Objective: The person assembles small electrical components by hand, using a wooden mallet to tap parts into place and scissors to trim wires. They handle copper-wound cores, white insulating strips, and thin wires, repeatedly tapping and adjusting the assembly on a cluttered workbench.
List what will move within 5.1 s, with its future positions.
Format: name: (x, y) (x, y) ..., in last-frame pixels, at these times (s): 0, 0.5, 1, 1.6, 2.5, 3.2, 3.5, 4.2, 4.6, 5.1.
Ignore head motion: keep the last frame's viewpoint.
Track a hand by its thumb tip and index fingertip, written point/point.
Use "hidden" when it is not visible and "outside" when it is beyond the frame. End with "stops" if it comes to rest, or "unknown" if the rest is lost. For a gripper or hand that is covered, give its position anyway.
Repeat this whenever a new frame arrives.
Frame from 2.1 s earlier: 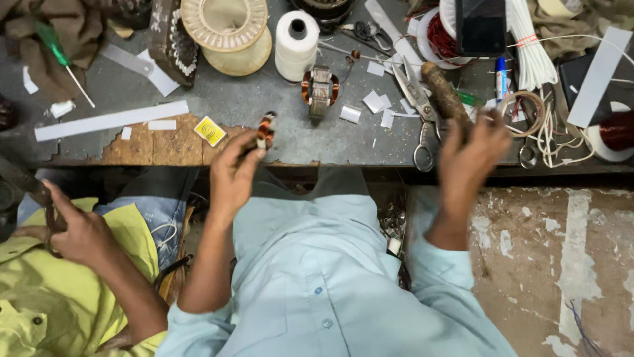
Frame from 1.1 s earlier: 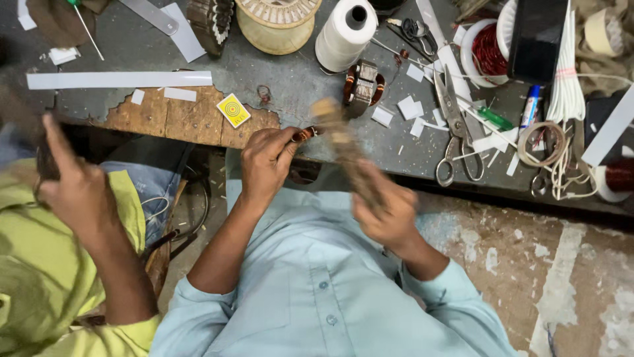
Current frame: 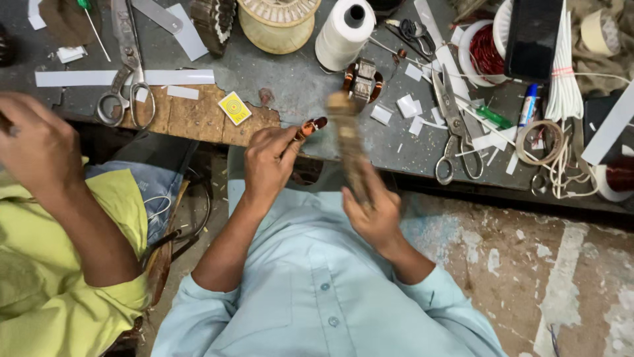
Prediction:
copper wire coil with white sleeves: (310, 128) (300, 134) (313, 123) (306, 126) (335, 159) (303, 175) (326, 165) (328, 186) (337, 175) (301, 127)
thick wooden stick mallet: (350, 151) (331, 160) (325, 158) (345, 152) (479, 125) (479, 125) (479, 125) (479, 125) (479, 125) (474, 122)
left hand: (298, 141)/(295, 128) (296, 140)/(294, 128) (296, 140)/(293, 126) (298, 138)/(295, 125) (321, 162)/(327, 150) (244, 159)/(300, 156) (277, 162)/(258, 123) (315, 224)/(326, 152) (348, 201)/(348, 141) (309, 153)/(295, 96)
right hand: (348, 191)/(367, 159) (338, 199)/(352, 167) (338, 195)/(344, 171) (346, 189)/(362, 153) (354, 160)/(341, 157) (327, 168)/(314, 171) (345, 154)/(330, 158) (335, 162)/(323, 164) (352, 154)/(334, 146) (465, 136)/(490, 123)

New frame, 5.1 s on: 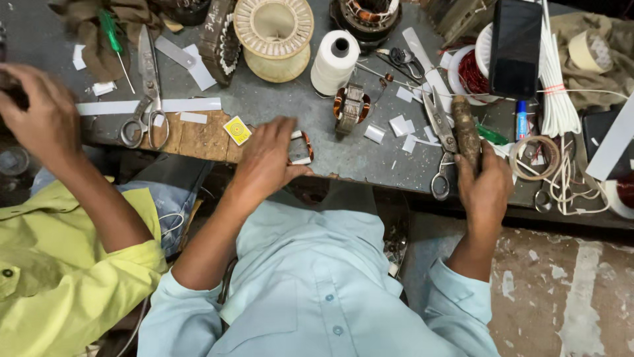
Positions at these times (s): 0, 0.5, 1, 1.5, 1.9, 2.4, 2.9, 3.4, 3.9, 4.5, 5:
copper wire coil with white sleeves: (298, 148) (295, 152) (296, 150) (302, 153) (311, 154) (320, 173) (329, 167) (337, 157) (322, 164) (328, 182) (312, 202)
thick wooden stick mallet: (468, 141) (360, 180) (328, 170) (386, 174) (384, 167) (359, 143) (368, 135) (372, 136) (356, 144) (375, 149) (350, 164)
left hand: (307, 172)/(292, 120) (299, 178)/(286, 133) (301, 165)/(293, 130) (290, 153)/(308, 139) (305, 155)/(307, 131) (312, 169)/(306, 148) (275, 187)/(280, 172) (299, 178)/(302, 171) (307, 172)/(303, 156) (317, 189)/(323, 187) (245, 173)/(294, 161)
right hand: (461, 154)/(486, 141) (366, 208)/(382, 181) (331, 199)/(339, 172) (362, 199)/(382, 182) (357, 192)/(376, 171) (335, 178)/(347, 151) (347, 168)/(356, 147) (346, 168)/(353, 151) (335, 176)/(341, 154) (353, 182)/(354, 154) (331, 197)/(331, 175)

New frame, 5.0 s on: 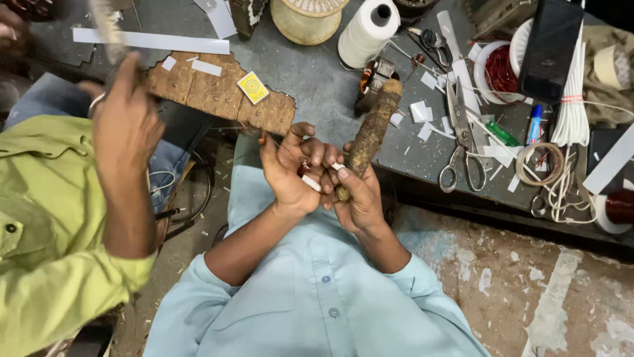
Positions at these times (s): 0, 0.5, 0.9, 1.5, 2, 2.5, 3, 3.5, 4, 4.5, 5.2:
copper wire coil with white sleeves: (321, 174) (314, 173) (323, 166) (326, 181) (333, 150) (308, 119) (312, 120) (309, 119) (316, 121) stops
thick wooden stick mallet: (369, 139) (361, 137) (373, 138) (376, 148) (370, 123) (343, 151) (348, 158) (340, 151) (379, 139) (337, 156) (340, 144)
left hand: (257, 132)/(310, 128) (257, 137)/(302, 141) (292, 158)/(311, 148) (323, 189)/(330, 187) (322, 149)/(326, 141) (304, 122)/(305, 106) (300, 122)/(302, 107) (302, 123)/(303, 108) (310, 113)/(312, 95) (317, 143)/(311, 97) (314, 144)/(308, 97)
right hand: (341, 171)/(342, 149) (335, 171)/(338, 149) (344, 167)/(347, 146) (343, 183)/(351, 162) (358, 159)/(376, 127) (360, 188)/(365, 160) (358, 188)/(381, 162) (348, 190)/(359, 161) (364, 179)/(392, 146) (347, 187)/(365, 156) (341, 177)/(356, 145)

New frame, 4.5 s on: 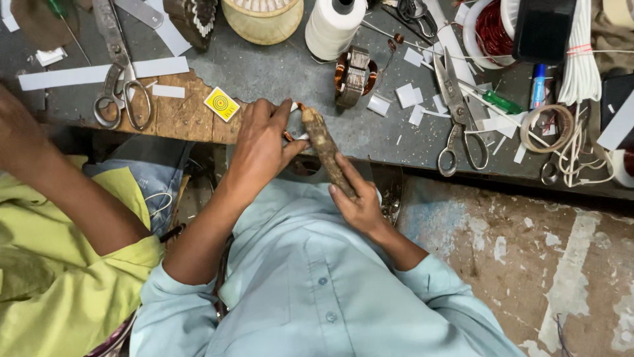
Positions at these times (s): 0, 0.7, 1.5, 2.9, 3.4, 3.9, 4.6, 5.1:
copper wire coil with white sleeves: (296, 123) (297, 123) (295, 123) (303, 129) (299, 131) (286, 126) (286, 127) (315, 158)
thick wooden stick mallet: (329, 154) (329, 141) (357, 177) (349, 172) (320, 160) (351, 154) (404, 134) (468, 113)
left hand: (304, 146)/(289, 100) (301, 148)/(286, 101) (296, 147)/(290, 101) (309, 148)/(294, 100) (307, 149)/(293, 98) (293, 147)/(285, 101) (294, 154)/(278, 97) (322, 184)/(302, 130)
right hand: (344, 185)/(358, 150) (336, 176)/(347, 140) (337, 193)/(359, 161) (347, 208)/(364, 181) (339, 202)/(351, 166) (349, 196)/(370, 159) (383, 167)/(409, 136) (460, 144)/(472, 114)

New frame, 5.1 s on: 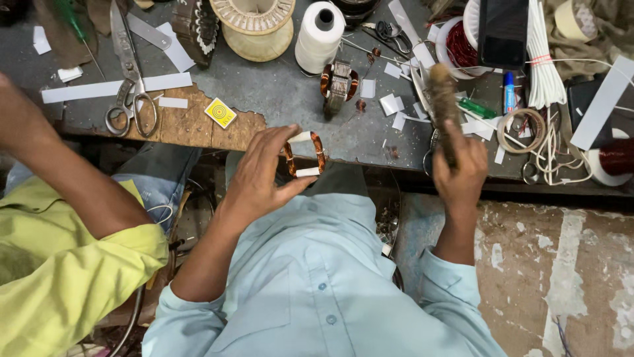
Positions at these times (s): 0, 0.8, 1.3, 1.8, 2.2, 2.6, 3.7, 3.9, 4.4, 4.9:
copper wire coil with white sleeves: (304, 155) (331, 160) (343, 165) (346, 164) (343, 160) (342, 165) (331, 170) (330, 171) (364, 183) (366, 178)
thick wooden stick mallet: (446, 117) (390, 109) (390, 109) (390, 109) (390, 109) (390, 109) (390, 109) (396, 104) (450, 101) (450, 101)
left hand: (312, 181)/(291, 127) (336, 181)/(323, 141) (338, 179)/(340, 172) (326, 165)/(335, 169) (328, 167)/(335, 167) (329, 184)/(342, 175) (324, 166)/(325, 152) (322, 168)/(323, 154) (369, 169)/(372, 152) (359, 168)/(370, 159)
right hand: (442, 147)/(450, 118) (354, 175)/(367, 141) (359, 174)/(350, 166) (363, 167)/(354, 162) (348, 180)/(347, 165) (351, 183)/(347, 173) (372, 168)/(391, 147) (397, 142)/(409, 125) (368, 189)/(369, 172) (367, 175)/(358, 166)

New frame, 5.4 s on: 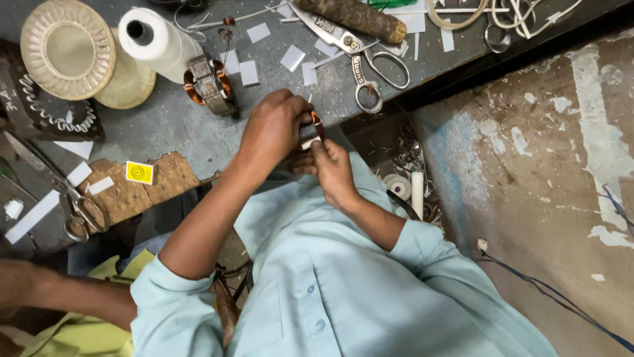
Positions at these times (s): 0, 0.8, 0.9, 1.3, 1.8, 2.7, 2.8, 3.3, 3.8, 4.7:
copper wire coil with white sleeves: (310, 130) (306, 141) (307, 138) (263, 167) (243, 174) (218, 169) (226, 180) (254, 180) (259, 190) (291, 184)
left hand: (299, 116)/(306, 108) (294, 128)/(295, 110) (279, 146)/(275, 119) (259, 181)/(246, 159) (233, 184)/(216, 175) (217, 182)/(200, 173) (231, 195)/(218, 189) (257, 208)/(218, 165) (246, 190)/(232, 182) (291, 206)/(275, 166)
right hand: (312, 132)/(297, 137) (321, 137)/(313, 143) (327, 133)/(315, 145) (297, 162)/(292, 142) (263, 174)/(254, 159) (271, 162)/(262, 139) (301, 144)/(264, 141) (272, 153)/(256, 146) (266, 173)/(267, 158) (295, 118)/(277, 158)

